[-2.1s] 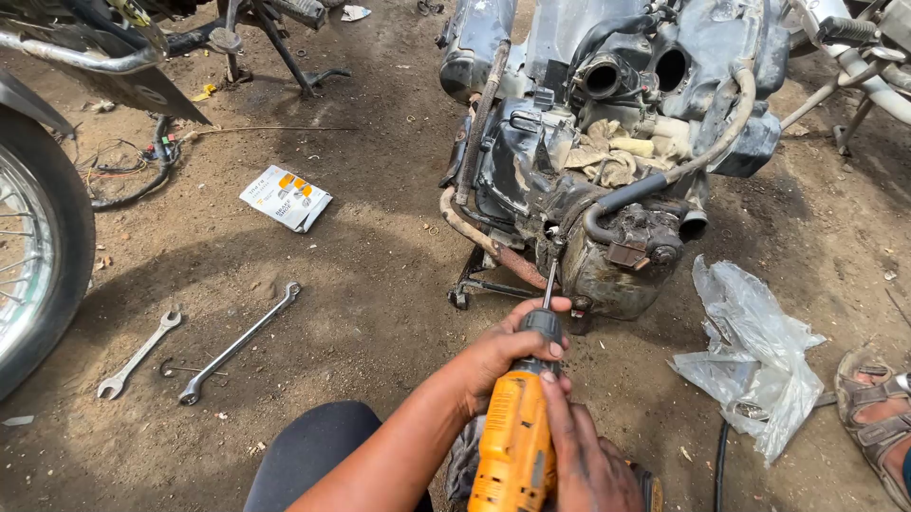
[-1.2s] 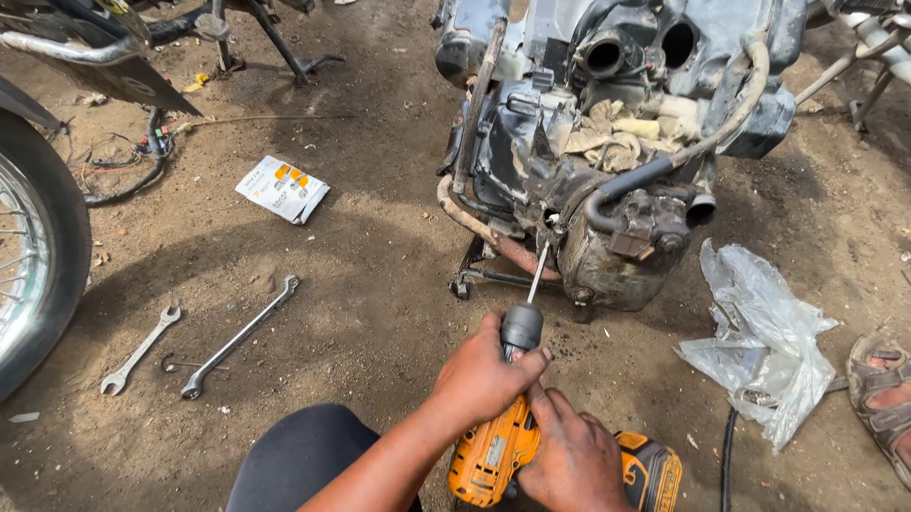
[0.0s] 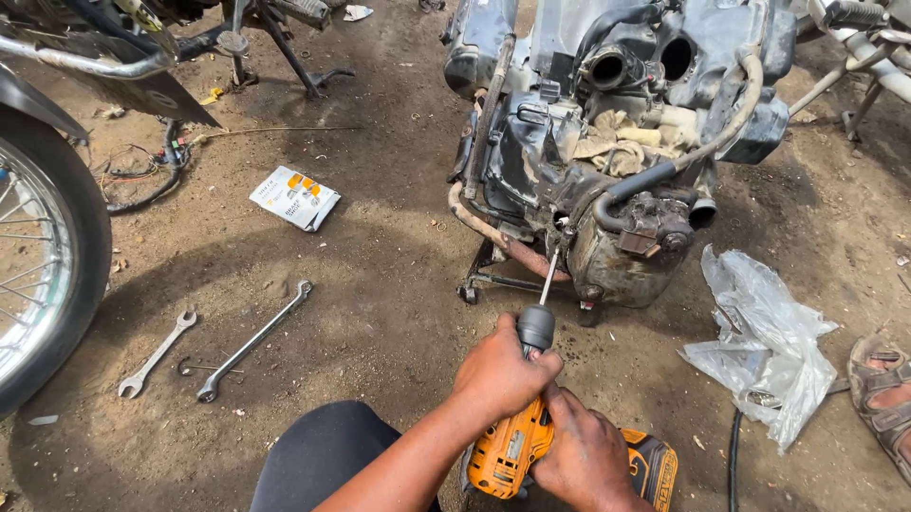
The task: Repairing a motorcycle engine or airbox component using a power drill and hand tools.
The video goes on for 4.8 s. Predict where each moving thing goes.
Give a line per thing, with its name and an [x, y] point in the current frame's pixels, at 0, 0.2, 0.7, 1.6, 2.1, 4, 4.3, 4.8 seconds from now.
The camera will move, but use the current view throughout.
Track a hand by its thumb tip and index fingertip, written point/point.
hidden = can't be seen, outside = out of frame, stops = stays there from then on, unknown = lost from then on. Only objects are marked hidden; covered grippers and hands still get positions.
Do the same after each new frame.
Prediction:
orange cordless drill: [515, 424] [517, 420] [514, 422] [513, 422] [505, 415] [402, 341] [394, 327] [374, 333]
grey cloth rag: [467, 481] [467, 481] [467, 481] [467, 481] [467, 481] [467, 481] [467, 481] [530, 405]
left hand: [552, 359]/[512, 322] [550, 357]/[514, 332] [550, 358]/[510, 320] [548, 357]/[508, 321] [545, 348]/[506, 321] [441, 335]/[443, 312] [435, 332]/[437, 304] [449, 343]/[449, 303]
right hand: [553, 449]/[547, 370] [557, 446]/[550, 379] [552, 446]/[548, 375] [551, 444]/[543, 373] [534, 439]/[539, 357] unknown

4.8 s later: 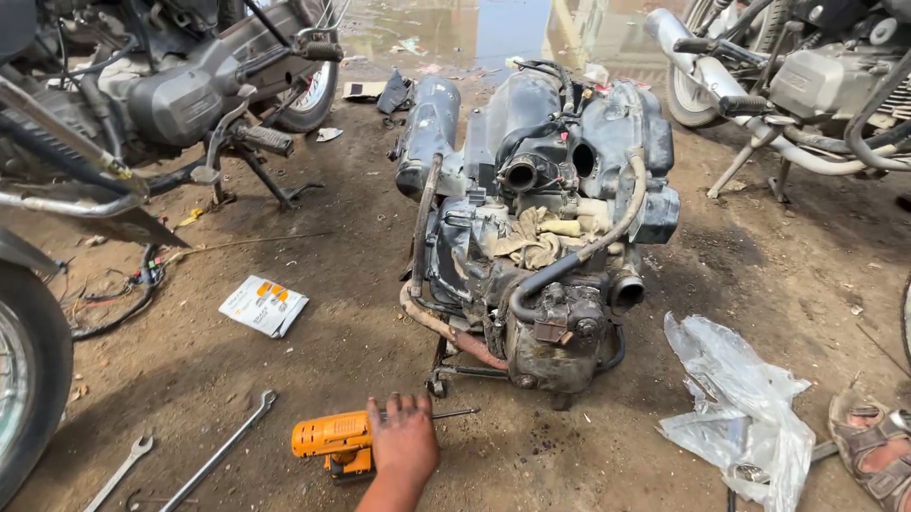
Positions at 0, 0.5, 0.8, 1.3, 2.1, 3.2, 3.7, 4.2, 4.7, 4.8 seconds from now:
orange cordless drill: [349, 435] [313, 412] hidden hidden hidden hidden hidden hidden hidden hidden
grey cloth rag: [509, 500] [536, 428] [573, 154] [716, 49] [668, 12] [643, 9] outside [616, 7] [628, 43] [631, 31]
left hand: [424, 435]/[420, 394] [433, 366]/[421, 366] [517, 218]/[510, 217] [557, 205]/[544, 198] [571, 195]/[566, 175] [584, 193]/[552, 187] [573, 186]/[542, 184] [551, 192]/[542, 191] [561, 186]/[542, 186] [562, 183]/[545, 181]

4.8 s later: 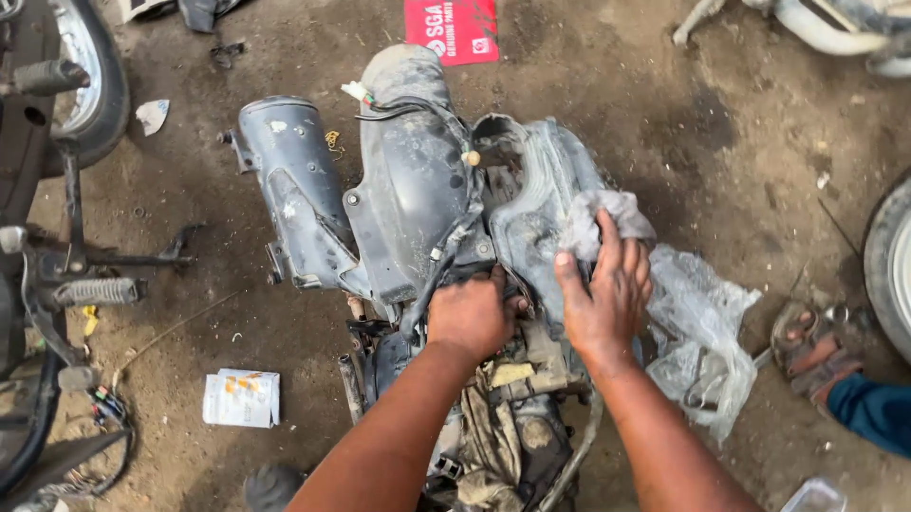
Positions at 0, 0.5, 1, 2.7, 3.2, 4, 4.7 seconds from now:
grey cloth rag: [604, 222] [496, 377] [468, 369] hidden hidden hidden hidden
left hand: [523, 310]/[497, 283] [528, 317]/[520, 227] [533, 320]/[532, 215] [472, 271]/[467, 221] [479, 293]/[481, 197] [444, 244]/[439, 211] [517, 296]/[502, 185]
right hand: [559, 269]/[610, 222] [495, 379]/[521, 357] [494, 330]/[493, 319] unknown

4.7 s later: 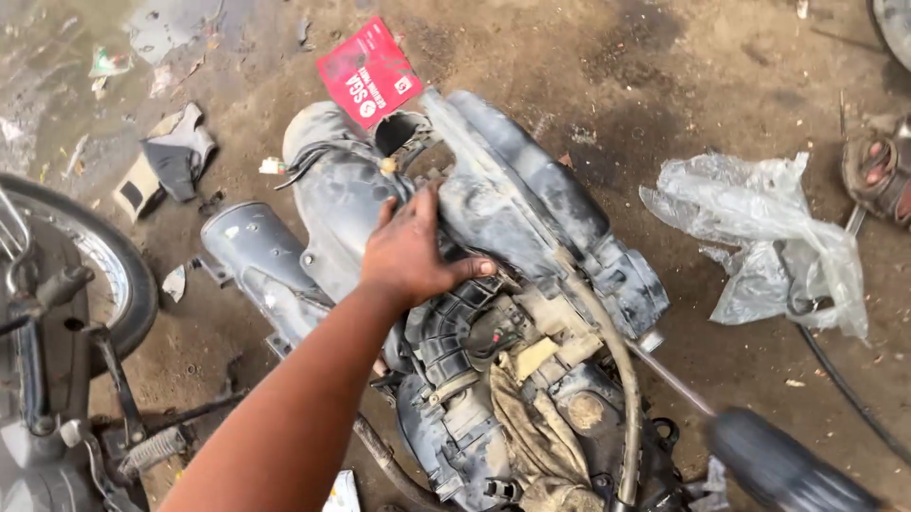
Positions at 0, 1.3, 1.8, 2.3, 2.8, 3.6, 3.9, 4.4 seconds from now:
orange cordless drill: [783, 466] [728, 425] [643, 445] [640, 445] [650, 438] [685, 382] [689, 372] [674, 374]
left hand: [493, 268]/[428, 174] [496, 271]/[438, 174] [499, 264]/[436, 170] [501, 292]/[425, 170] [496, 285]/[425, 165] [520, 268]/[432, 145] [500, 246]/[481, 248] [512, 247]/[482, 247]
right hand: [772, 475]/[773, 418] [715, 422]/[705, 350] [659, 423]/[646, 362] [655, 426]/[633, 361] [687, 437]/[664, 376] [706, 378]/[689, 319] [699, 377]/[689, 304] [710, 386]/[691, 310]

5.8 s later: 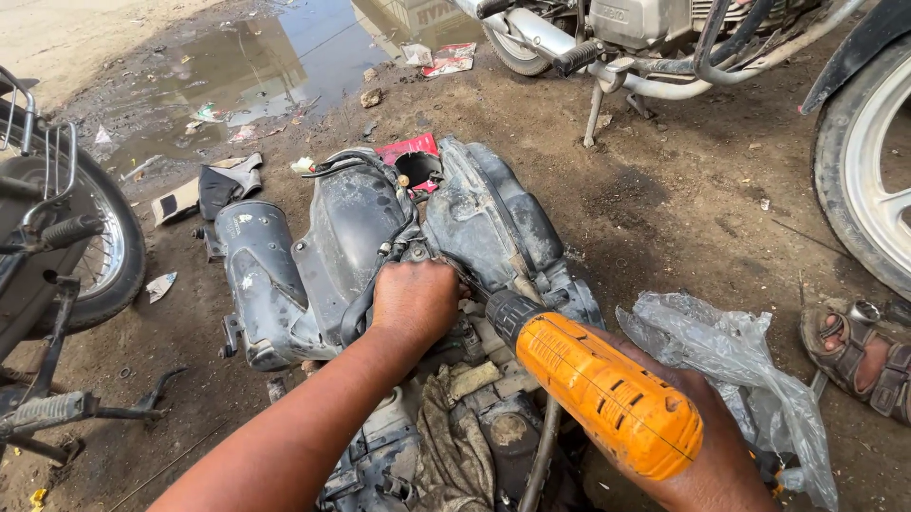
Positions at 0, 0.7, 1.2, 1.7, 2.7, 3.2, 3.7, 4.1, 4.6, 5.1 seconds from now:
orange cordless drill: [598, 381] [586, 426] [578, 423] [585, 425] [539, 262] [502, 254] [508, 360] [495, 380] [462, 430] [566, 447]
left hand: [452, 289]/[441, 291] [456, 288]/[437, 289] [448, 288]/[436, 289] [458, 287]/[436, 288] [470, 299]/[435, 288] [451, 277]/[430, 272] [443, 269]/[424, 255] [433, 271]/[501, 158] [429, 267]/[497, 181] [430, 270]/[495, 180]
right hand: [579, 410]/[577, 334] [585, 445]/[588, 345] [579, 433]/[580, 342] [589, 435]/[585, 337] [563, 325]/[569, 262] [529, 326]/[549, 267] [501, 404]/[516, 320] [474, 405]/[493, 315] [467, 451]/[484, 341] [548, 468]/[565, 378]

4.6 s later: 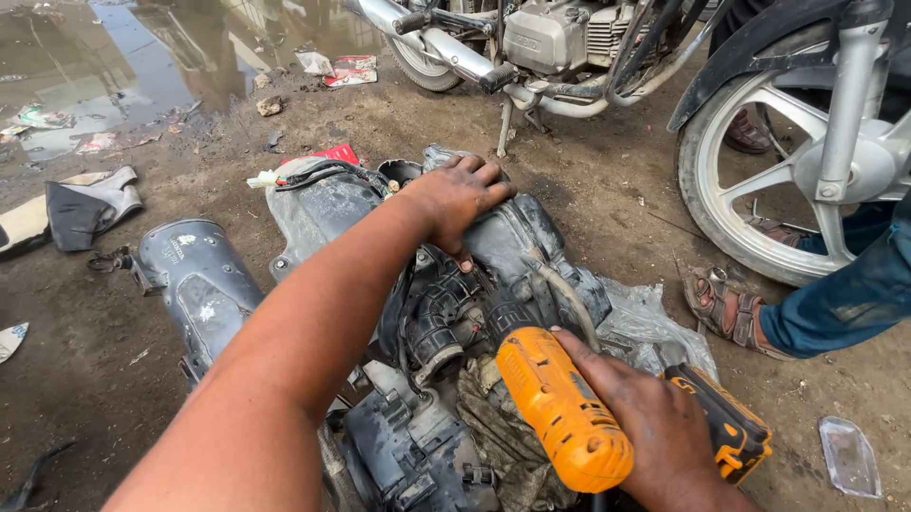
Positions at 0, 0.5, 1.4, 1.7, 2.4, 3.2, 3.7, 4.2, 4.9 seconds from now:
orange cordless drill: [558, 398] [642, 390] [621, 408] [613, 406] [611, 412] [592, 427] [563, 423] [571, 431] [535, 400]
left hand: [457, 270]/[514, 189] [459, 273]/[513, 188] [468, 278]/[518, 194] [480, 294]/[522, 195] [483, 292]/[515, 199] [484, 288]/[517, 196] [481, 286]/[512, 195] [473, 287]/[509, 192] [469, 281]/[509, 193]
right hand: [566, 414]/[559, 321] [630, 411]/[630, 338] [617, 405]/[615, 344] [609, 401]/[610, 342] [613, 397]/[605, 343] [611, 408]/[593, 354] [595, 408]/[561, 346] [601, 415]/[576, 354] [581, 419]/[560, 372]

